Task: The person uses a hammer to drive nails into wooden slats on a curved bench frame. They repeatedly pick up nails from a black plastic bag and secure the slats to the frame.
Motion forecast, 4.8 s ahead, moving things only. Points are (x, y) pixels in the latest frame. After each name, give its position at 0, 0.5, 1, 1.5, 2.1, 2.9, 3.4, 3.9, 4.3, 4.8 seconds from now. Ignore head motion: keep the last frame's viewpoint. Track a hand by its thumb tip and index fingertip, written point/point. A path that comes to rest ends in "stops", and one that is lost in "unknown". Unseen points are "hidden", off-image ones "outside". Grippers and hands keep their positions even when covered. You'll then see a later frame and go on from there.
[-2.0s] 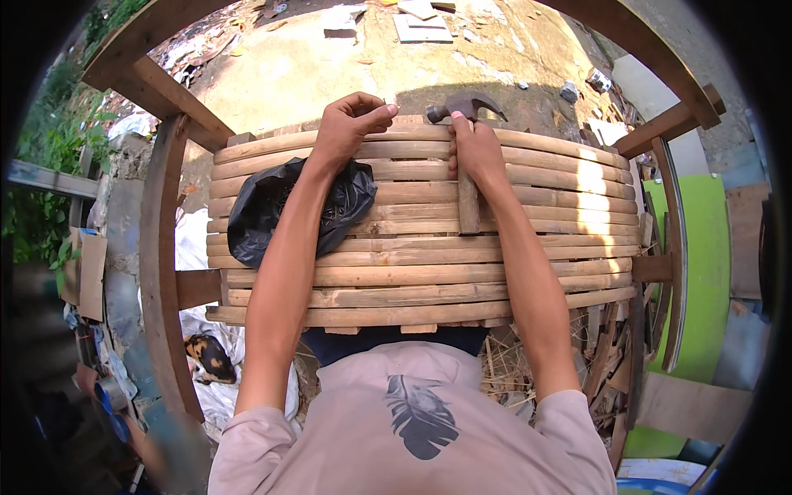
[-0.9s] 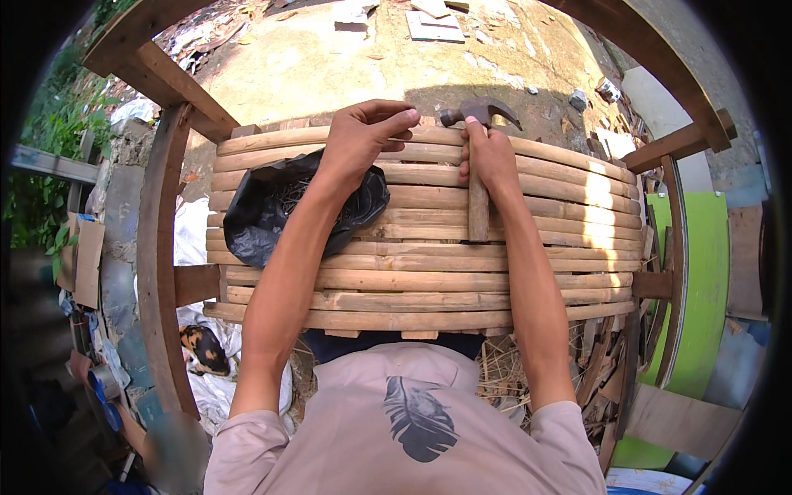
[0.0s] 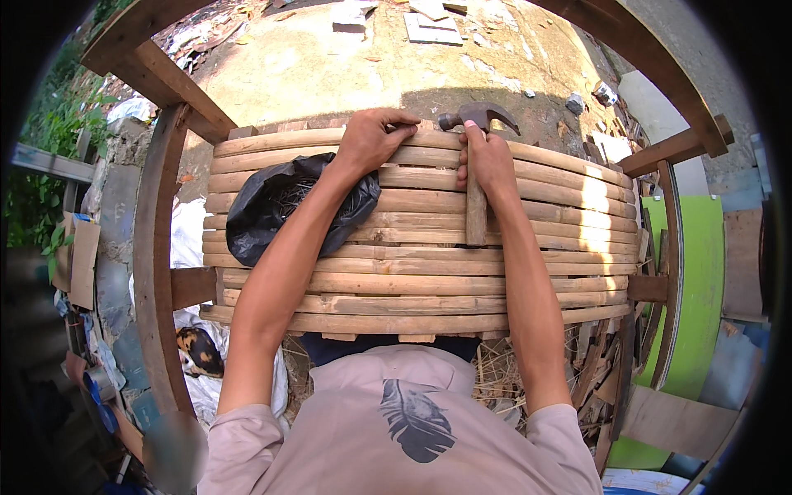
claw hammer with wooden handle: (476, 163) (475, 163) (477, 162) (460, 152) stops
left hand: (415, 130)/(415, 120) (415, 128)/(410, 109) (416, 130)/(417, 106) (417, 128)/(406, 96) (416, 129)/(407, 102) (417, 128)/(403, 105) (417, 127)/(416, 115) (418, 129)/(413, 122) stops
right hand: (467, 121)/(461, 143) (469, 120)/(462, 147) (462, 123)/(463, 146) (434, 119)/(452, 132) (437, 112)/(457, 125) (435, 114)/(455, 127) (437, 118)/(456, 128) (429, 122)/(451, 131) (434, 115)/(456, 129) (433, 113)/(455, 130)

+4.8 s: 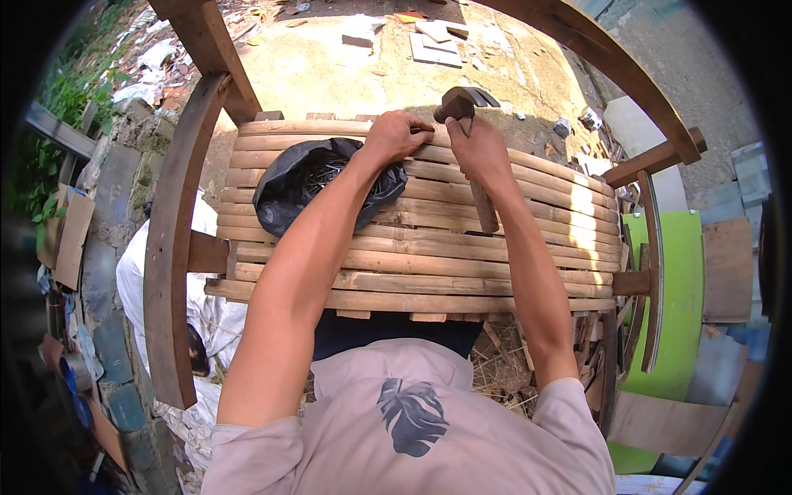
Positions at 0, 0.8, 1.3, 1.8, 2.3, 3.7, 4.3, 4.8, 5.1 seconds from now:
claw hammer with wooden handle: (473, 152) (469, 153) (475, 149) (473, 152) (489, 159) (485, 167) (486, 124) (467, 151) (484, 151)
left hand: (429, 135)/(427, 129) (410, 112)/(395, 123) (406, 120)/(399, 124) (412, 115)/(398, 124) (414, 114)/(398, 123) (412, 110)/(391, 122) stops
right hand: (449, 118)/(464, 136) (439, 128)/(459, 132) (443, 128)/(463, 129) (442, 133)/(460, 134) (476, 120)/(472, 139) (475, 148)/(475, 173) (470, 117)/(477, 138) (462, 131)/(463, 153) (477, 133)/(468, 155)

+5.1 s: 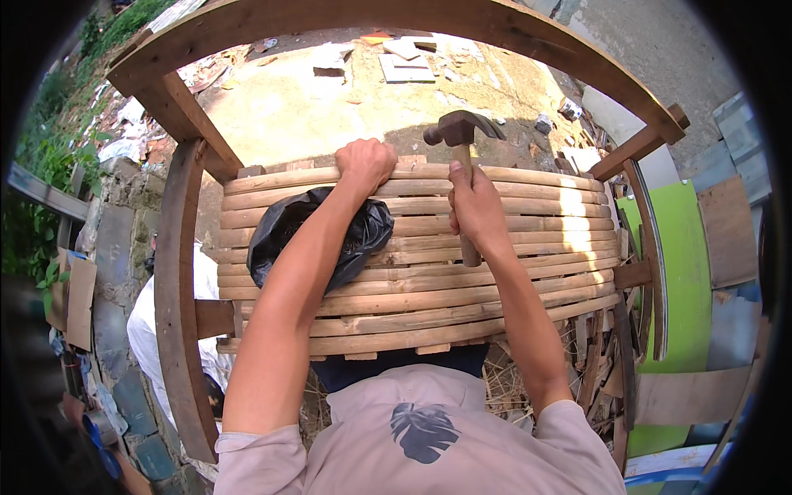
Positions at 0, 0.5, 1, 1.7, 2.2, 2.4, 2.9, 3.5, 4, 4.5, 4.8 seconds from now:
claw hammer with wooden handle: (464, 178) (450, 204) (456, 188) (451, 186) (447, 185) (446, 193) (447, 183) (476, 196) (475, 194) (464, 202) (394, 226)
left hand: (383, 146)/(373, 161) (384, 145)/(371, 160) (384, 148)/(373, 161) (383, 148)/(371, 160) (383, 150)/(373, 162) (384, 149)/(373, 161) (382, 147)/(370, 161) (397, 149)/(375, 162) (394, 150)/(373, 159) (326, 212)/(320, 198) (304, 245)/(298, 228)
right hand: (454, 162)/(449, 184) (452, 178)/(435, 196) (442, 179)/(449, 194) (432, 184)/(448, 191) (435, 176)/(450, 187) (437, 179)/(450, 190) (436, 176)/(447, 195) (471, 179)/(472, 198) (466, 181)/(470, 199) (446, 199)/(455, 213) (371, 235)/(371, 228)

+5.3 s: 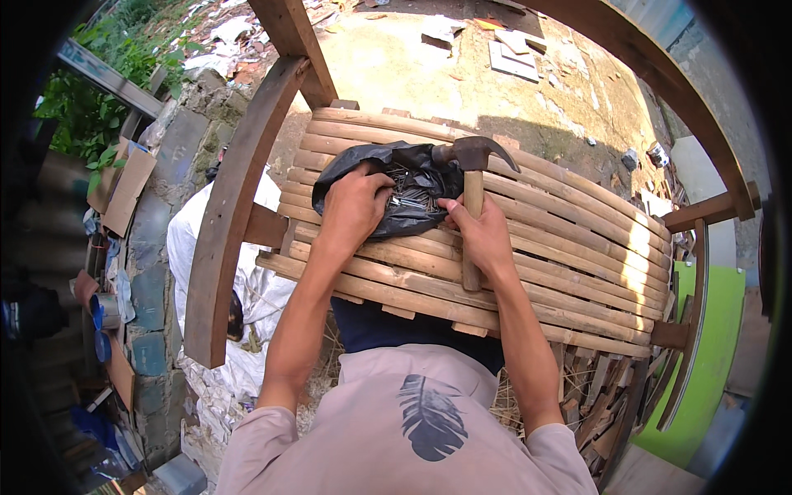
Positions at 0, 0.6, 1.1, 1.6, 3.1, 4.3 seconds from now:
claw hammer with wooden handle: (473, 202) (472, 202) (471, 202) (472, 201) (557, 174) (549, 176)
small steel nail: hidden hidden hidden (393, 182) (504, 146) (502, 163)
left hand: (388, 191)/(388, 182) (381, 189)/(383, 181) (392, 180)/(391, 174) (386, 175)/(389, 172) (502, 153)/(498, 143) (499, 165)/(497, 158)
right hand: (451, 201)/(452, 208) (449, 200)/(450, 208) (448, 200)/(450, 209) (449, 199)/(451, 208) (540, 164)/(536, 172) (533, 170)/(534, 178)

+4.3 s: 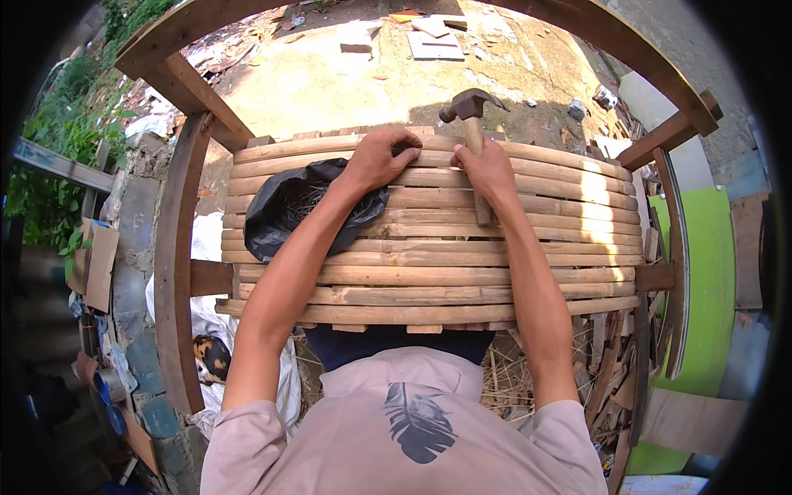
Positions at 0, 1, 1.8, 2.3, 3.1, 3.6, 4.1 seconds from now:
claw hammer with wooden handle: (476, 148) (463, 168) (471, 161) (465, 161) (468, 168) (467, 161) (457, 177)
left hand: (417, 153)/(416, 147) (422, 152)/(420, 145) (423, 153)/(421, 147) (425, 155)/(422, 148) (413, 145)/(403, 124) (410, 167)/(391, 132) (410, 162)/(393, 129)
right hand: (457, 148)/(462, 155) (448, 171)/(461, 172) (453, 164)/(471, 166) (450, 164)/(465, 165) (453, 171)/(468, 169) (448, 165)/(466, 169) (452, 171)/(464, 167)

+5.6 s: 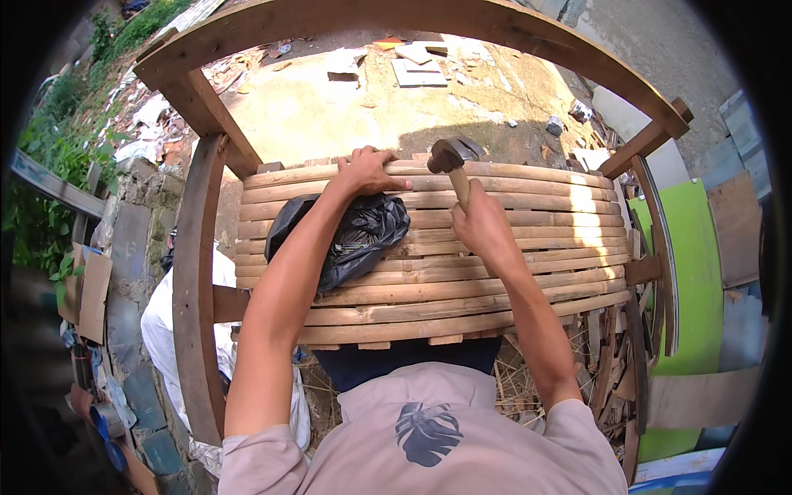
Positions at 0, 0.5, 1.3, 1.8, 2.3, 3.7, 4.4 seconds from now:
claw hammer with wooden handle: (464, 193) (482, 201) (431, 227) (406, 250) stops
left hand: (413, 193)/(393, 160) (409, 167)/(393, 154) (331, 236)/(324, 217) (326, 252)/(322, 237) (326, 251)/(324, 245) (332, 254)/(327, 249) (334, 257)/(330, 253)
right hand: (459, 209)/(470, 200) (473, 208)/(486, 202) (408, 233)/(408, 225) (388, 258)/(389, 244) stops

